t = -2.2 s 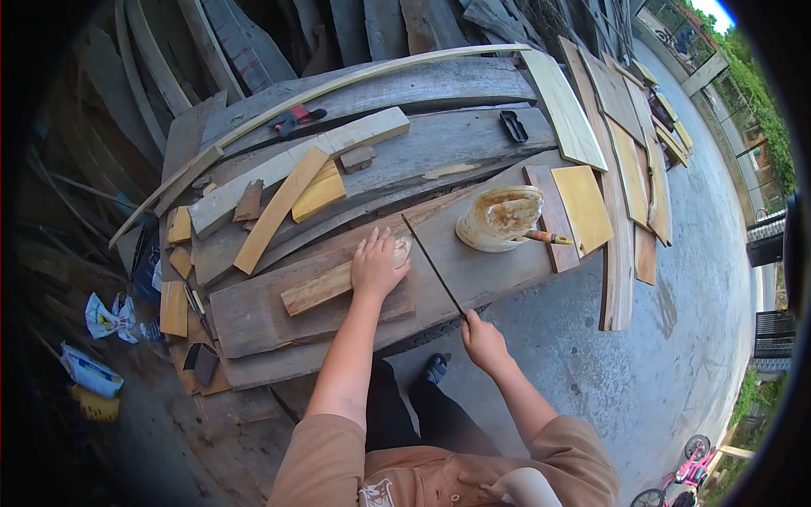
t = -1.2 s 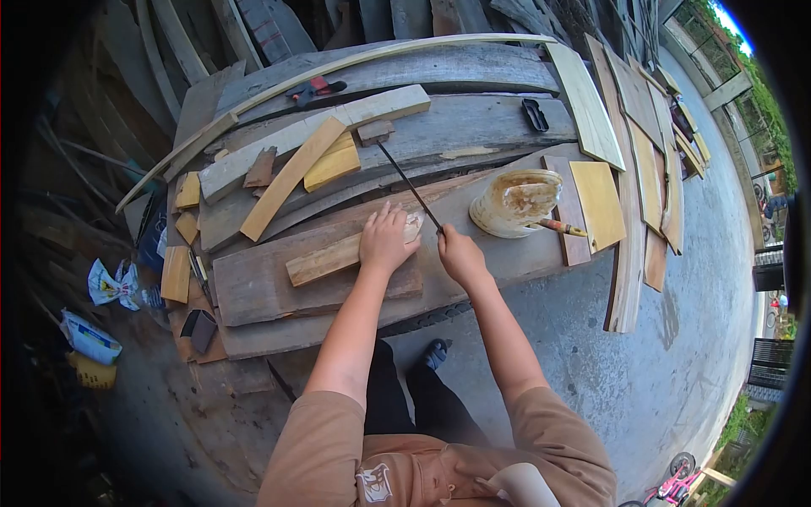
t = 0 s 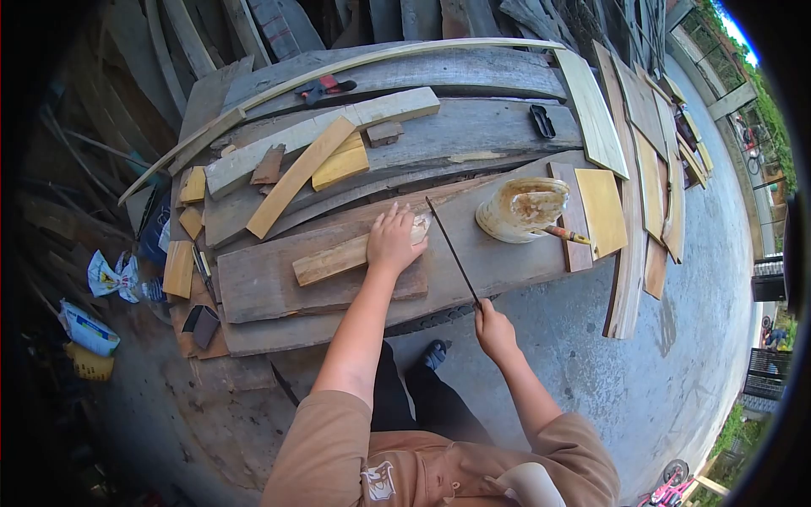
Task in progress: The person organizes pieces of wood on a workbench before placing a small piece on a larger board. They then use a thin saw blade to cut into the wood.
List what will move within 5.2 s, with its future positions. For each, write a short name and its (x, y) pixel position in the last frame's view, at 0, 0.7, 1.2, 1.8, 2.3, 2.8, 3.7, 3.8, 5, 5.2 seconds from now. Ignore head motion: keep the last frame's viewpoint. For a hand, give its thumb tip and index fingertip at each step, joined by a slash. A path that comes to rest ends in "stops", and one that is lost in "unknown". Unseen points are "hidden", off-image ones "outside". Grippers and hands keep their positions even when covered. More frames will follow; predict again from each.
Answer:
thin dark saw blade: (454, 252) (438, 219) (420, 192) (452, 243) (450, 245) (419, 188) (420, 186) (422, 190) (429, 196) (443, 234)
right hand: (476, 307)/(480, 305) (462, 274)/(466, 274) (450, 239)/(455, 240) (478, 300)/(482, 296) (475, 302)/(479, 301) (445, 230)/(447, 232) (443, 237)/(448, 240) (446, 243)/(450, 243) (449, 255)/(452, 253) (461, 293)/(464, 289)

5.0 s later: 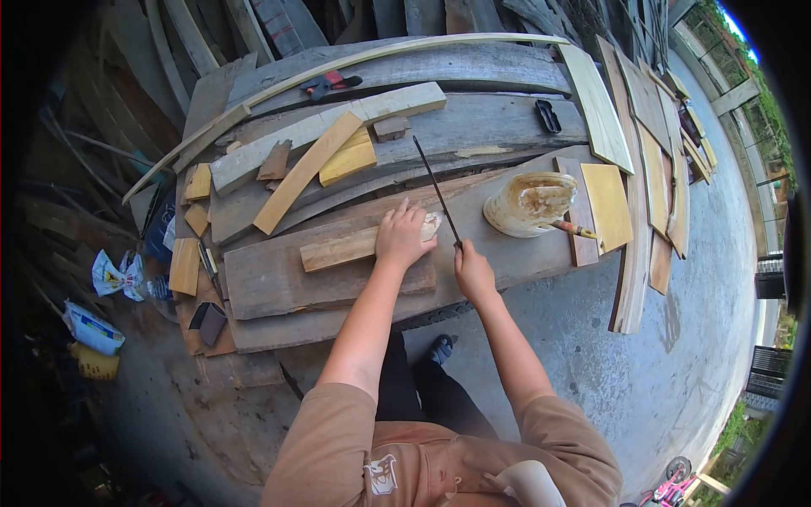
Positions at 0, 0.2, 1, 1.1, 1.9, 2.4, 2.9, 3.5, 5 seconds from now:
thin dark saw blade: (437, 190) (451, 228) (454, 231) (463, 251) (441, 199) (444, 205) (434, 189) (471, 248) (471, 251)
right hand: (457, 250)/(460, 247) (469, 287)/(473, 284) (475, 288)/(479, 288) (484, 309)/(489, 308) (470, 249)/(472, 251) (469, 258)/(473, 260) (462, 235)/(465, 238) (500, 305)/(505, 306) (497, 309)/(502, 309)

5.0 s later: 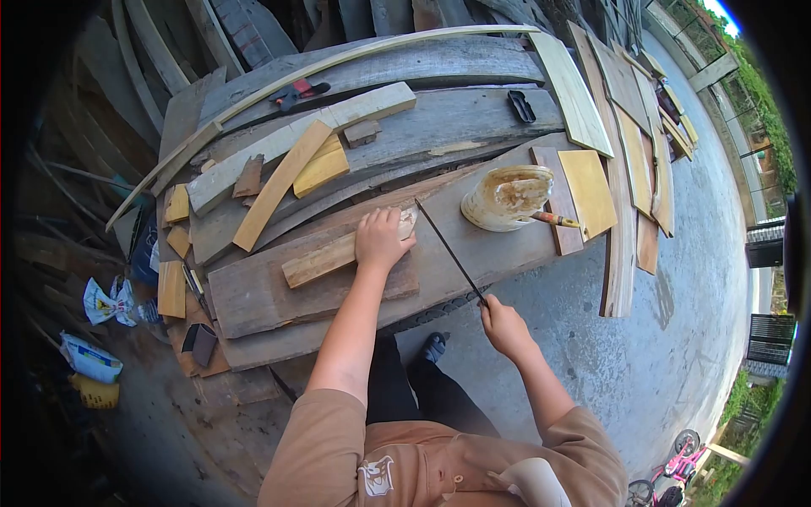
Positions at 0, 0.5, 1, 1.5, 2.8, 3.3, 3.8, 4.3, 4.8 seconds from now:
thin dark saw blade: (451, 251) (417, 203) (412, 196) (408, 177) (410, 179) (451, 252) (452, 240) (407, 177) (450, 243)
right hand: (482, 307)/(487, 306) (449, 252)/(452, 253) (444, 240)/(448, 243) (430, 232)/(436, 233) (433, 232)/(438, 234) (481, 307)/(484, 302) (488, 293)/(491, 291) (436, 220)/(438, 224) (478, 296)/(482, 296)

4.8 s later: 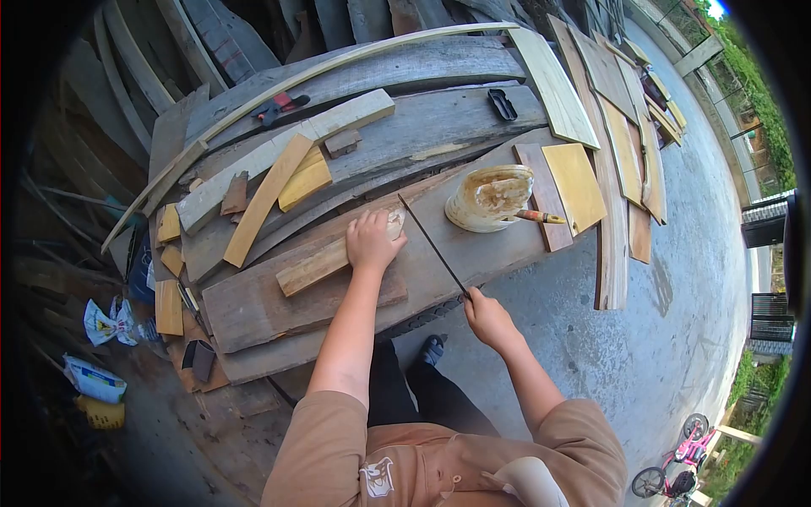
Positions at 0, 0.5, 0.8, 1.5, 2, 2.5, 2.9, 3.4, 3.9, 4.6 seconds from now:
thin dark saw blade: (435, 247) (391, 184) (436, 252) (423, 231) (391, 187) (441, 255) (397, 193) (444, 251) (400, 196) (387, 181)
right hand: (466, 299)/(470, 299) (420, 227)/(423, 229) (467, 304)/(470, 302) (455, 285)/(458, 283) (423, 231)/(427, 232) (474, 309)/(475, 305) (431, 233)/(434, 236) (481, 302)/(484, 300) (431, 243)/(435, 243) (416, 219)/(421, 222)

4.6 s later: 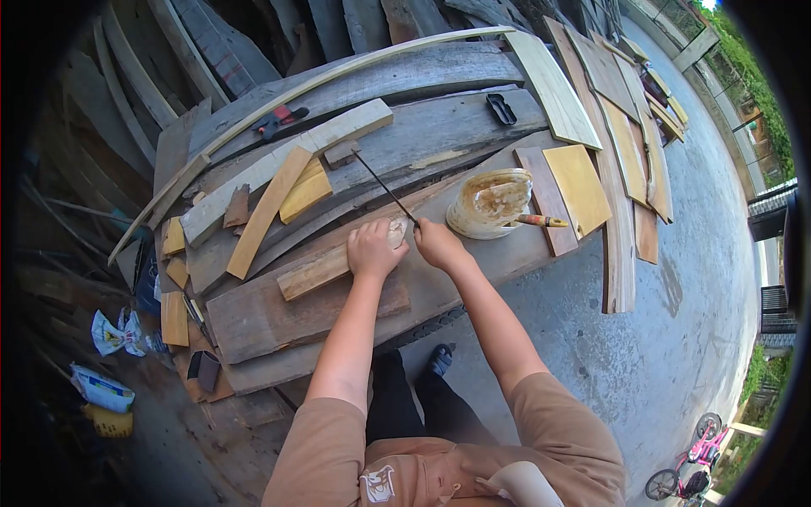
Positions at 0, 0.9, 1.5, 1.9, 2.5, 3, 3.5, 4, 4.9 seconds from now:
thin dark saw blade: (387, 190) (404, 197) (420, 224) (407, 206) (414, 215) (408, 198) stops
right hand: (417, 228)/(421, 230) (427, 251)/(432, 251) (449, 273)/(453, 272) (435, 249)/(439, 252) (446, 258)/(446, 258) (431, 245)/(433, 247) stops

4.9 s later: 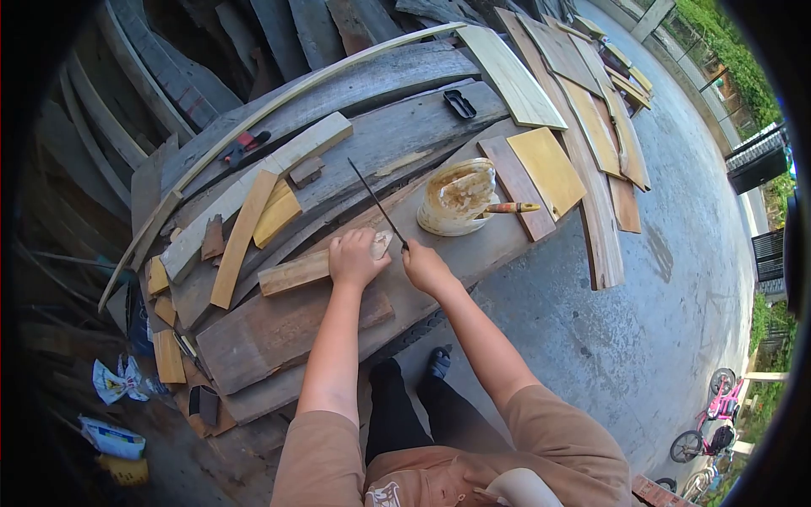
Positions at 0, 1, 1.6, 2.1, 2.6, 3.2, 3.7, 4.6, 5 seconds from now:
thin dark saw blade: (378, 204) (433, 284) (397, 210) (372, 201) (418, 257) (381, 211) (392, 221) (376, 206) (418, 251)
right hand: (403, 250)/(410, 253) (471, 329)/(474, 328) (428, 261)/(434, 263) (403, 244)/(408, 248) (452, 303)/(456, 302) (412, 253)/(417, 255) (426, 262)/(432, 265) (408, 243)/(411, 245) (452, 300)/(458, 301)

